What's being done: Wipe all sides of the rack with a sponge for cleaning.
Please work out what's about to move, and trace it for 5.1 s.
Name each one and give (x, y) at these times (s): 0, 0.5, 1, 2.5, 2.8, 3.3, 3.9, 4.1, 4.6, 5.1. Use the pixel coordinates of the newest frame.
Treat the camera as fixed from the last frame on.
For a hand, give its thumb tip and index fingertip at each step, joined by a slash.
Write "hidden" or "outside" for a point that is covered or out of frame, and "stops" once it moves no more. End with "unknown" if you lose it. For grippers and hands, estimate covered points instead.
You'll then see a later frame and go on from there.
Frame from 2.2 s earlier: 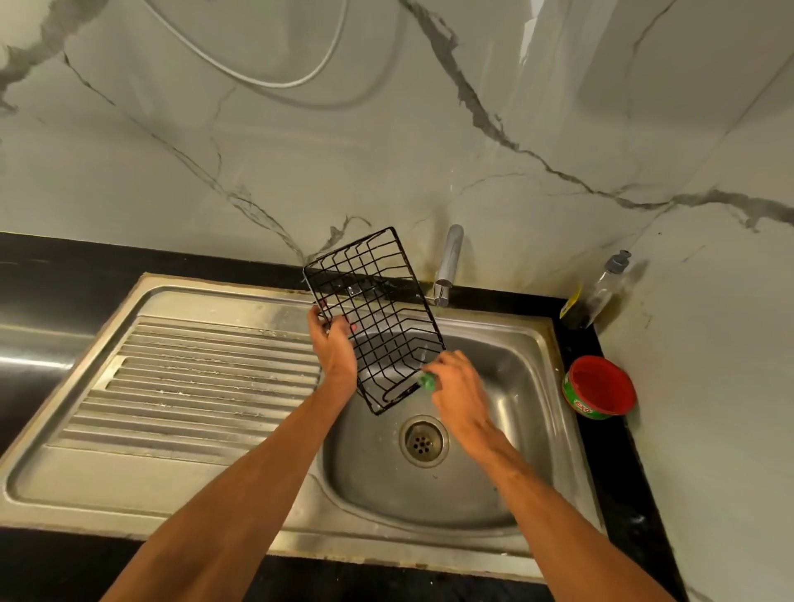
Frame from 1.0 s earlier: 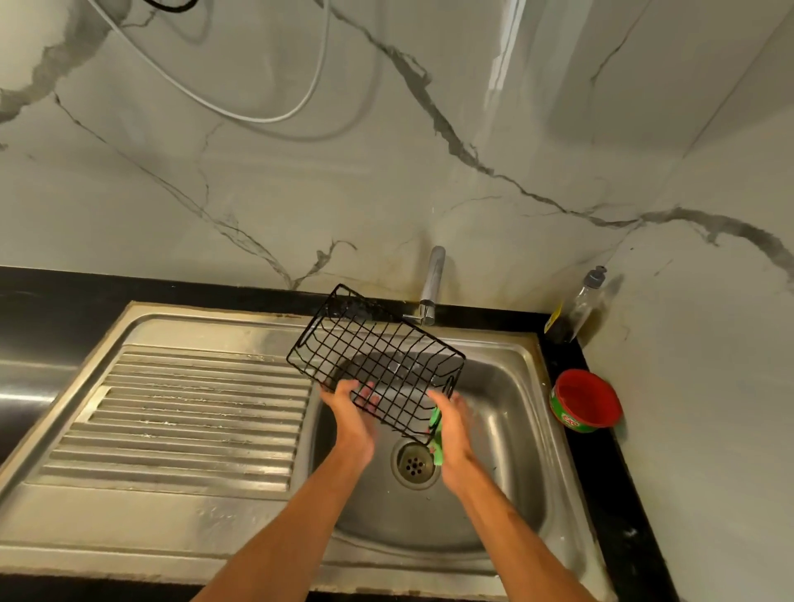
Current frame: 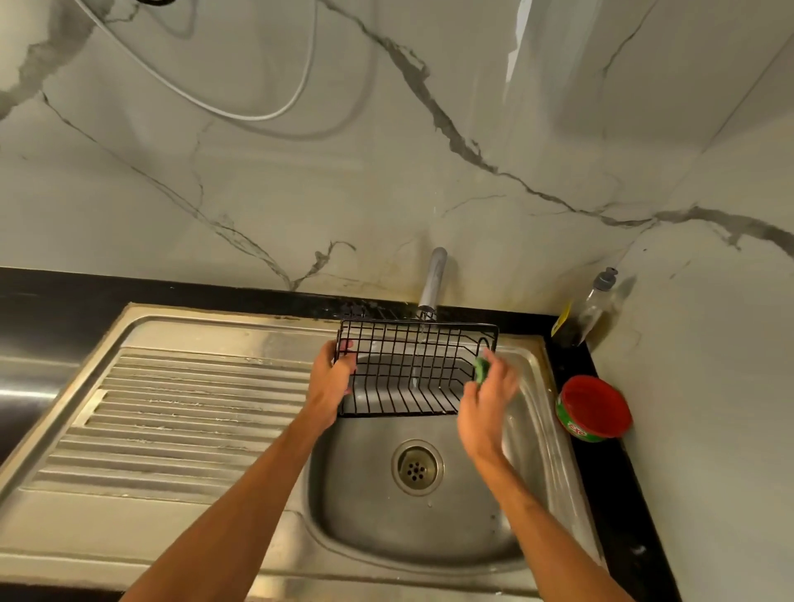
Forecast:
black wire rack: (413, 369) (423, 368) (451, 369) (433, 368) (428, 377) (419, 364) (422, 359) (419, 365) (394, 358) (411, 377)
green sponge: (480, 370) (426, 387) (420, 348) (437, 405) (443, 394) (415, 388) (425, 368) (429, 397) (440, 390) (456, 437)
left hand: (352, 355)/(355, 343) (361, 361)/(366, 349) (385, 365)/(391, 351) (365, 337)/(370, 340) (361, 346)/(366, 348) (351, 340)/(358, 342) (355, 336)/(354, 335) (353, 335)/(355, 333) (331, 339)/(327, 340) (347, 378)/(353, 381)
right hand: (472, 384)/(480, 351) (425, 391)/(419, 381) (419, 346)/(419, 330) (438, 406)/(426, 394) (451, 392)/(442, 382) (415, 395)/(404, 389) (431, 368)/(421, 362) (441, 396)/(426, 396) (443, 397)/(431, 381) (446, 413)/(457, 413)

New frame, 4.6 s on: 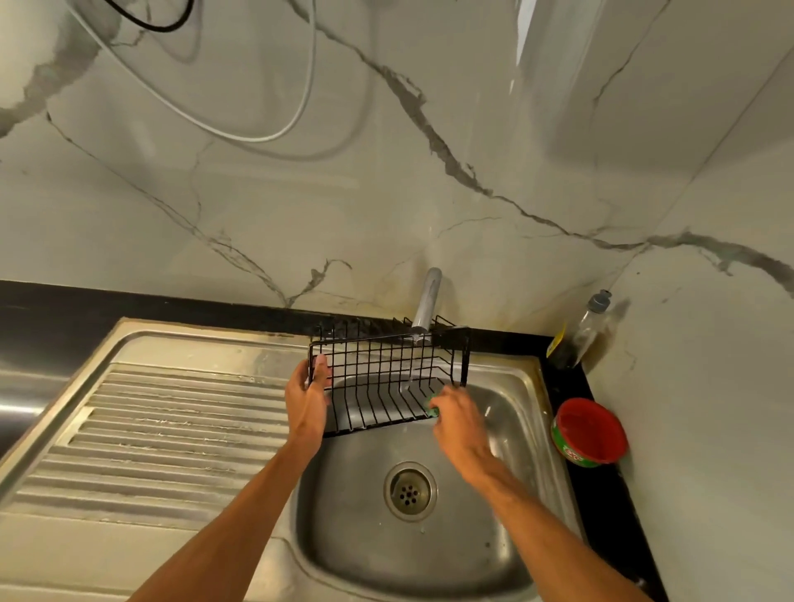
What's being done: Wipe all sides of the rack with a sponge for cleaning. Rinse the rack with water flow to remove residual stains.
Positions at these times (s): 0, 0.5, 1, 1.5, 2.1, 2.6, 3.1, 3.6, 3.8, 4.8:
black wire rack: (388, 377) (405, 397) (413, 433) (406, 415) (423, 421) (426, 408) (420, 389) (404, 387) (402, 394) (491, 446)
green sponge: (434, 411) (450, 459) (471, 424) (434, 401) (425, 357) (388, 409) (395, 451) (410, 433) (392, 461) (579, 434)
left hand: (324, 358)/(321, 358) (339, 398)/(346, 400) (371, 431)/(334, 405) (380, 404)/(376, 375) (394, 413)/(394, 381) (392, 360)/(403, 376) (379, 345)/(386, 353) (362, 359)/(369, 360) (363, 359)/(365, 358) (467, 388)/(456, 388)
right hand: (437, 419)/(426, 402) (440, 436)/(451, 435) (447, 429)/(463, 400) (421, 412)/(432, 387) (424, 367)/(425, 352) (389, 406)/(377, 394) (398, 450)/(389, 446) (416, 434)/(408, 421) (400, 457)/(390, 448) (593, 428)/(594, 413)

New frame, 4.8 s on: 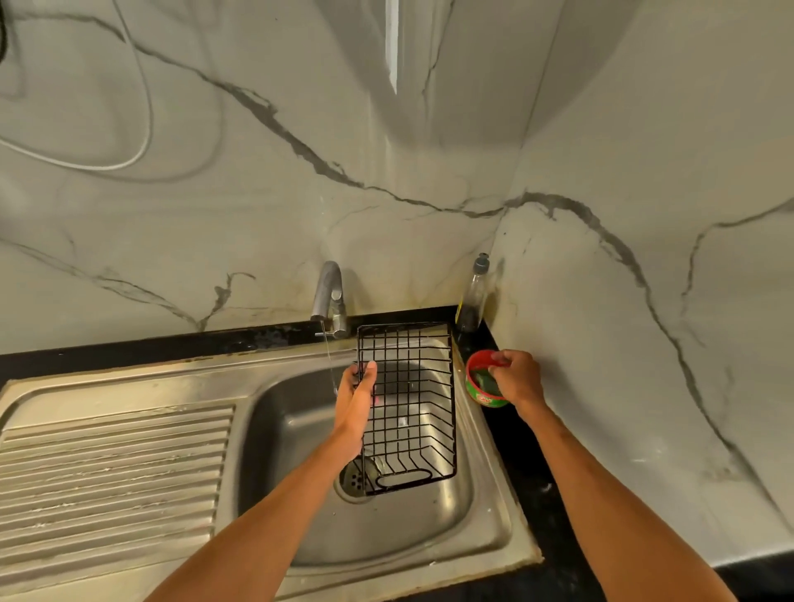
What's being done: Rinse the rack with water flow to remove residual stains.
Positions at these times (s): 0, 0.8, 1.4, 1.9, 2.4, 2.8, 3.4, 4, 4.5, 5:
black wire rack: (406, 407) (327, 430) (314, 433) (305, 422) (305, 411) (316, 405) (324, 401) (322, 401) (331, 396) (326, 383)
left hand: (373, 362)/(369, 365) (305, 374)/(292, 383) (302, 371)/(294, 370) (301, 349)/(315, 343) (273, 348)/(287, 324) (301, 366)/(307, 323) (290, 364)/(298, 327) (297, 374)/(286, 327) (290, 354)/(303, 328) (263, 364)/(275, 334)
right hand: (491, 371)/(491, 359) (339, 344)/(336, 331) (307, 333)/(308, 326) (303, 360)/(298, 343) (338, 348)/(326, 333) (322, 350)/(312, 332) (325, 347)/(317, 323) (314, 352)/(299, 327) (326, 360)/(307, 329) (333, 348)/(318, 327)

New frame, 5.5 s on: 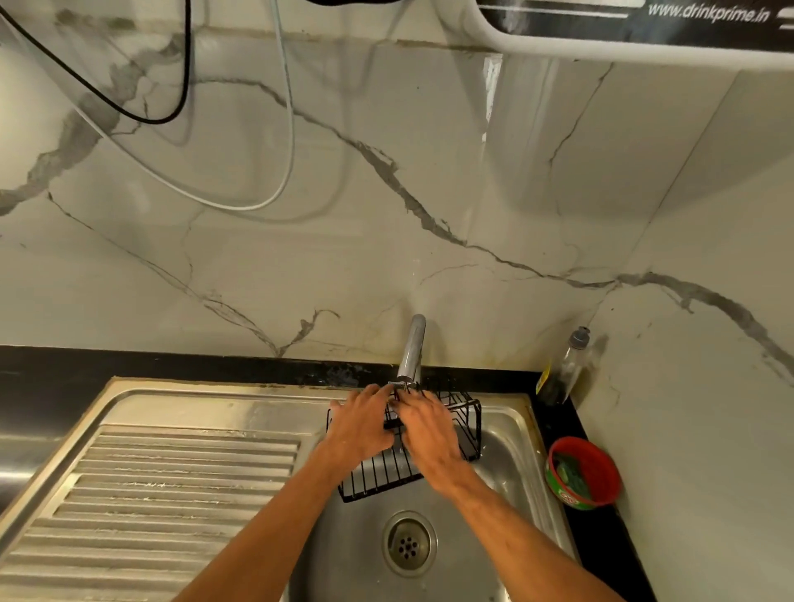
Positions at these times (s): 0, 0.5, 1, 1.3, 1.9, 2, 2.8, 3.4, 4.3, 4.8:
black wire rack: (403, 441) (384, 444) (366, 450) (365, 462) (379, 463) (378, 464) (379, 461) (392, 443) (389, 459) (405, 451)
left hand: (387, 434)/(391, 382) (369, 442)/(371, 392) (350, 453)/(352, 401) (338, 461)/(330, 417) (398, 417)/(379, 370) (401, 420)/(387, 373) (379, 442)/(362, 379) (388, 425)/(388, 384) (382, 450)/(363, 392) (382, 423)/(375, 382)
right hand: (402, 431)/(389, 401) (407, 436)/(383, 388) (418, 418)/(405, 377) (410, 407)/(406, 381) (428, 404)/(420, 371) (418, 415)/(402, 377) (414, 411)/(401, 379) (436, 426)/(416, 377) (414, 420)/(401, 391) (396, 419)/(387, 383)

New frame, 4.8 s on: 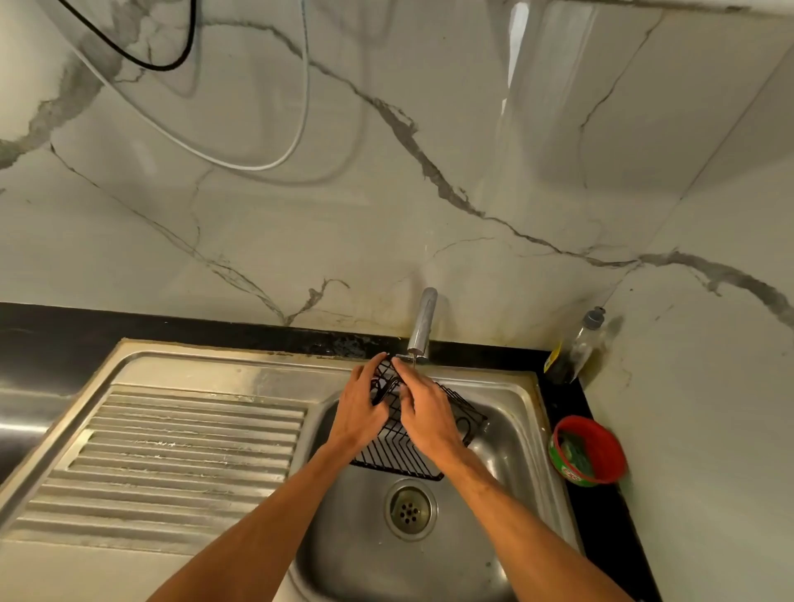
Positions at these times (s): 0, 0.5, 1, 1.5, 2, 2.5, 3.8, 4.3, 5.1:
black wire rack: (412, 422) (413, 419) (399, 415) (395, 410) (399, 415) (402, 384) (395, 422) (398, 418) (419, 459)
left hand: (389, 394)/(383, 353) (376, 398)/(379, 355) (341, 400)/(346, 356) (338, 397)/(320, 369) (376, 407)/(362, 399) (393, 384)/(390, 363) (343, 394)/(355, 388) (395, 362)/(427, 365) (378, 353)/(436, 404)
right hand: (404, 391)/(396, 355) (429, 410)/(411, 361) (459, 386)/(461, 363) (455, 375)/(456, 370) (471, 402)/(466, 382) (409, 398)/(411, 363) (422, 358)/(411, 376) (430, 345)/(406, 372) (446, 375)/(422, 374)

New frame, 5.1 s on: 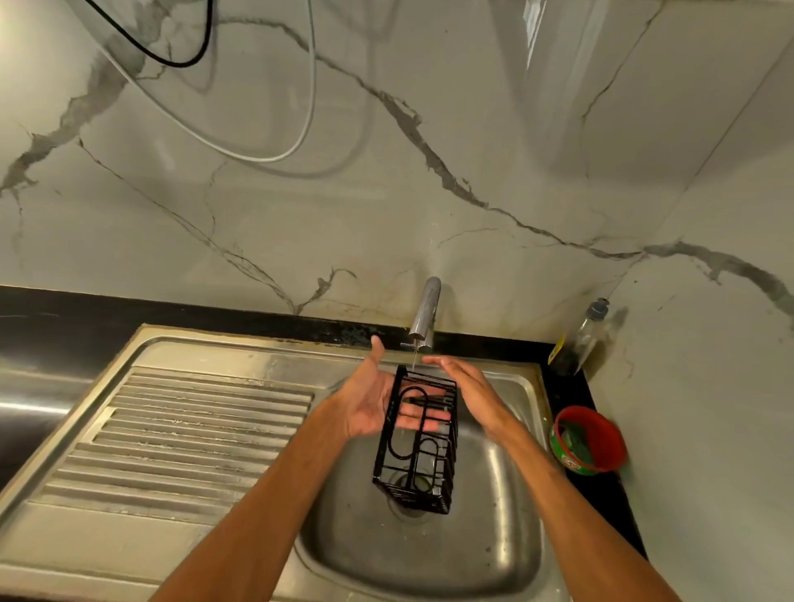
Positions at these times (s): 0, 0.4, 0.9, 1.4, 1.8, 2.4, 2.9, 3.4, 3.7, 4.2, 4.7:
black wire rack: (418, 439) (421, 425) (411, 407) (413, 410) (405, 409) (422, 404) (410, 409) (411, 411) (420, 461) (422, 445) (425, 443)
left hand: (381, 338)/(437, 389) (409, 326)/(433, 385) (403, 366)/(413, 375) (401, 337)/(422, 375) (390, 321)/(424, 375) (410, 354)/(420, 368) (398, 359)/(411, 371) (386, 364)/(401, 371) (414, 426)/(415, 437) (373, 409)/(351, 393) (403, 389)/(383, 370)
right hand: (446, 360)/(424, 359) (445, 351)/(440, 376) (444, 357)/(439, 341) (435, 372)/(441, 346) (429, 360)/(430, 364) (418, 367)/(415, 341) (438, 367)/(438, 343) (468, 357)/(467, 379) (448, 412)/(426, 453) (456, 470)/(451, 428) (414, 398)/(429, 364)

